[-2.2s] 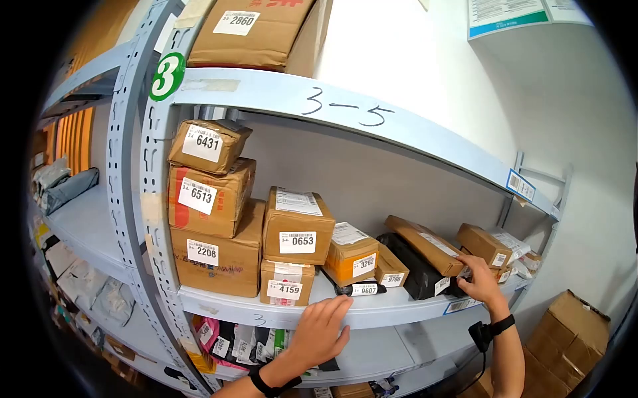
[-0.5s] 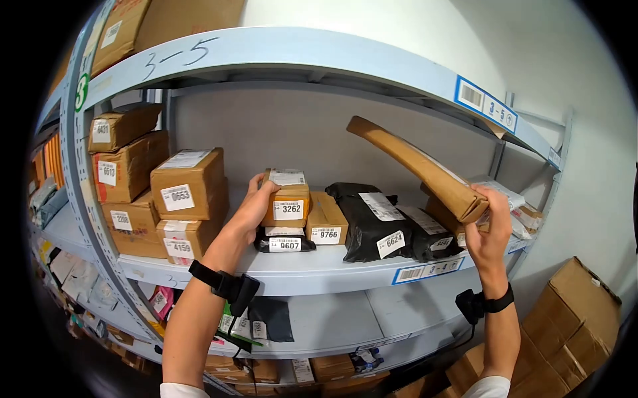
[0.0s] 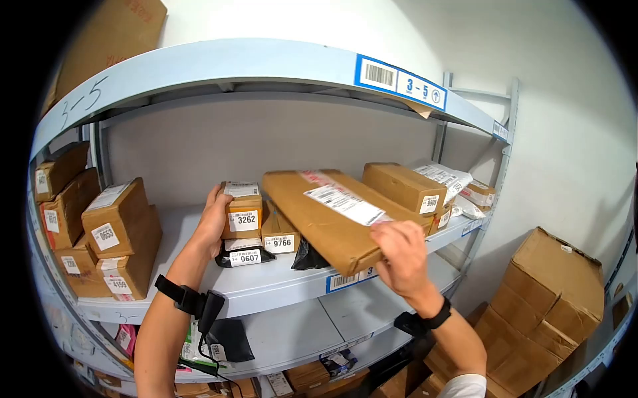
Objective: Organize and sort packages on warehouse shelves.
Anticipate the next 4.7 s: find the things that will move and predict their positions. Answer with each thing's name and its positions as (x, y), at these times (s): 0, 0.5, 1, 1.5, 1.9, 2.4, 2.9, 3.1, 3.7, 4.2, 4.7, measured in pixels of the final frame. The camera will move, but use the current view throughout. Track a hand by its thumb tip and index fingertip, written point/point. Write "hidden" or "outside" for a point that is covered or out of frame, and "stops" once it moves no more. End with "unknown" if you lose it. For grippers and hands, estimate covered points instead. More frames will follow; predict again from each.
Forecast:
flat cardboard box labeled 2006: (339, 214) (339, 193) (286, 222) (227, 256) (205, 262) (208, 262) (206, 253) (205, 253) (202, 240) (205, 246) (204, 246)
orange-taped box labeled 3262: (241, 209) (257, 207) stops
flat black pouch labeled 0607: (243, 254) (264, 246) (270, 240) stops
left hand: (230, 196)/(220, 185) (256, 185)/(246, 180) (178, 226)/(212, 224) (163, 293)/(176, 275) (172, 350)/(192, 343) (155, 316)/(149, 298) (149, 300)/(142, 281) (147, 304)/(139, 285) (171, 292)/(171, 274) (179, 298)/(175, 273) (180, 297)/(170, 273)
right hand: (373, 249)/(368, 232) (384, 226)/(376, 207) (306, 311)/(306, 303) (187, 312)/(163, 296) (175, 322)/(148, 289) (228, 306)/(225, 274) (223, 289)/(227, 262) (223, 289)/(226, 261) (214, 272)/(218, 251) (224, 287)/(223, 264) (223, 287)/(222, 268)

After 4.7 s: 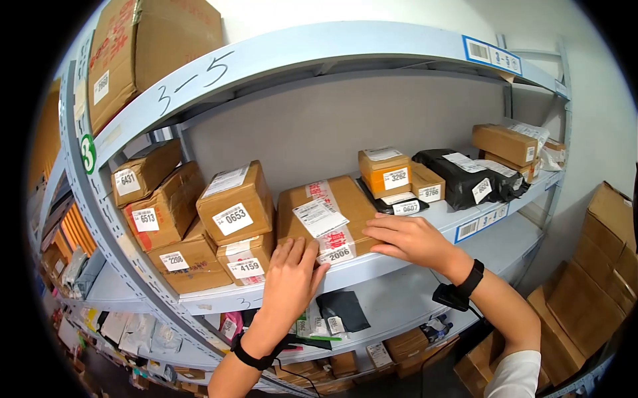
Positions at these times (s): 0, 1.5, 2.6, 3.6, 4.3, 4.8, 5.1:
flat cardboard box labeled 2006: (325, 219) (272, 262) stops
orange-taped box labeled 3262: (385, 171) (205, 170) (186, 167) (310, 203) stops
small cardboard box labeled 9766: (426, 183) (426, 183) (426, 183) (401, 175) (363, 124) (169, 188) (162, 198)
left hand: (323, 265)/(312, 243) (322, 263)/(310, 246) (317, 274)/(311, 255) (322, 263)/(309, 245) (320, 261)/(305, 243) (311, 265)/(307, 246) (309, 265)/(306, 245)
right hand: (373, 246)/(370, 227) (192, 147)/(223, 127) (177, 182)/(183, 152) (403, 189)/(420, 174) (368, 132)/(387, 112) (176, 158)/(217, 148) (176, 163)/(208, 159)

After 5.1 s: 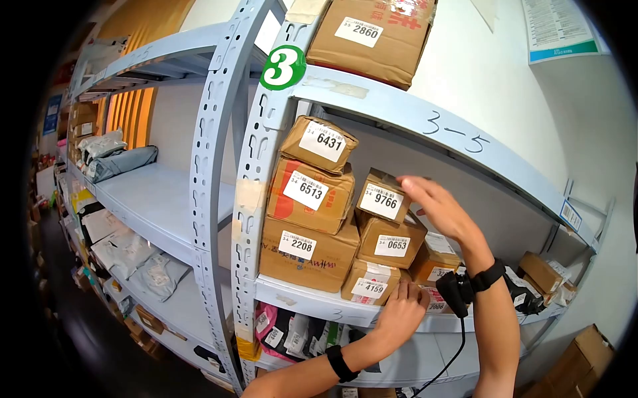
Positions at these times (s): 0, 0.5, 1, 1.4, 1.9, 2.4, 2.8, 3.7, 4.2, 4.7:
small cardboard box labeled 9766: (384, 197) (382, 192) (422, 188) (422, 202) (422, 204) (417, 177) (318, 149) (304, 142) stops
crumpled cardboard box labeled 6431: (320, 143) (320, 143) (320, 143) (325, 139) (322, 141) (303, 144) (209, 132) (324, 206) (395, 194) (380, 189)
left hand: (413, 305)/(418, 289) (412, 306)/(415, 293) (392, 280)/(397, 263) (353, 150)/(337, 111) (343, 159)/(338, 125) (323, 188)/(331, 121) (199, 194)/(153, 95) (328, 281)/(316, 197) (414, 204)/(409, 168) (360, 207)/(371, 170)
right hand: (405, 177)/(401, 184) (386, 218)/(395, 182) (426, 209)/(435, 183) (429, 220)/(437, 195) (432, 225)/(437, 201) (425, 200)/(436, 176) (334, 166)/(345, 133) (399, 180)/(400, 161) (424, 231)/(424, 190) (399, 212)/(407, 178)

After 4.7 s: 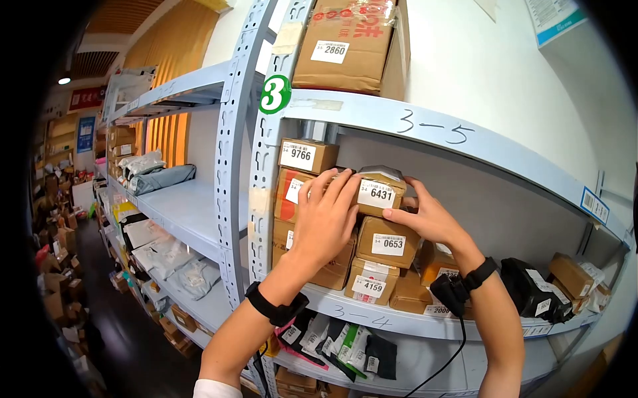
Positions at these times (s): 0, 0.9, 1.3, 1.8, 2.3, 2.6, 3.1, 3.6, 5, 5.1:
orange-taped box labeled 3262: (439, 265) (446, 257) (456, 262) (450, 259) stops
flat black pouch labeled 0607: (505, 290) (505, 290) (505, 290) (499, 283) (481, 271) (487, 261) (484, 230) (510, 257) (507, 295) (509, 295)
left hand: (348, 207)/(352, 172) (429, 302)/(443, 283) (429, 323)/(437, 295) stops
right hand: (386, 210)/(405, 179) (436, 265)/(456, 243) (461, 262)/(468, 245) (487, 309)/(495, 286) (488, 294)/(485, 279) (503, 274)/(504, 258) (501, 257)/(497, 233) (521, 283)/(521, 262) (505, 321)/(503, 303) (506, 323)/(506, 306)

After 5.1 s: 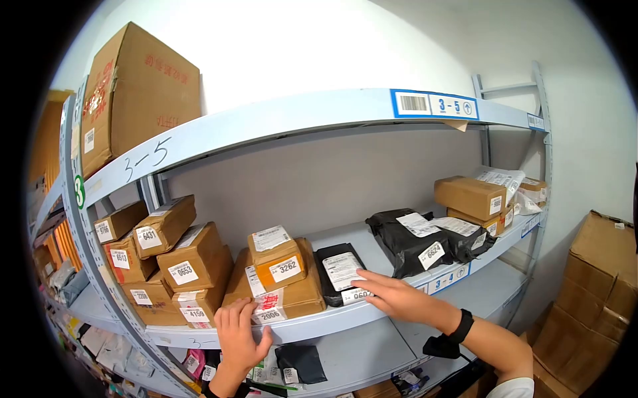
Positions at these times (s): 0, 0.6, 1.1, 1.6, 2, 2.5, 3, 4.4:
orange-taped box labeled 3262: (276, 257) (276, 257) (279, 258) (272, 255) (212, 308) (166, 345) (166, 347) (200, 348)
large black mailer bag labeled 6624: (410, 241) (400, 236) (392, 238) (398, 241) (380, 224) (242, 274) (250, 266) (248, 265)
left hand: (264, 328)/(251, 304) (266, 326)/(249, 305) (301, 243)/(271, 230) (279, 254)/(260, 226) (189, 353)/(166, 288) (147, 373)/(132, 319) (147, 377)/(135, 327) (183, 378)/(167, 326)
right hand: (367, 302)/(353, 284) (391, 264)/(408, 235) (394, 253)/(406, 238) (398, 259)/(416, 236) (383, 241)/(396, 217) (242, 256)/(260, 247) (253, 284)/(249, 253) (397, 257)/(398, 239)

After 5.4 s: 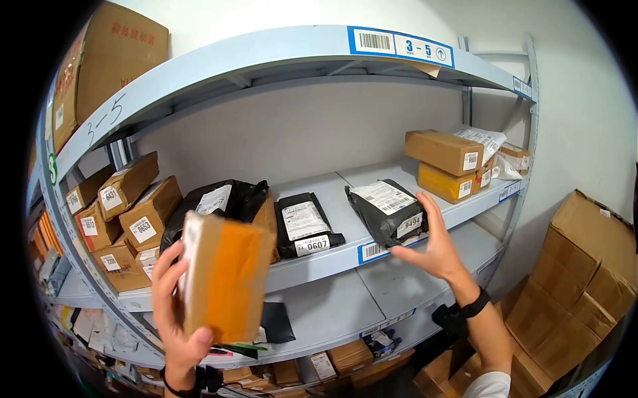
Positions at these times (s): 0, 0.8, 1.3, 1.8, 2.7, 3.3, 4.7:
orange-taped box labeled 3262: (225, 279) (378, 201) hidden hidden (380, 194) stops
black wrapped parcel labeled 9494: (387, 212) (448, 177) (335, 194) (262, 190) (246, 190) (215, 172) (118, 156)
left hand: (217, 313)/(194, 246) (390, 178)/(354, 159) (318, 200)/(307, 183) (174, 202)/(177, 179) (139, 188)/(120, 165) (141, 180)/(121, 160) (134, 197)/(94, 178)
right hand: (392, 240)/(419, 190) (443, 210)/(478, 179) (363, 251)/(369, 217) (299, 215)/(264, 181) (280, 201)/(252, 170) (235, 179)/(217, 144) (131, 161)/(121, 128)

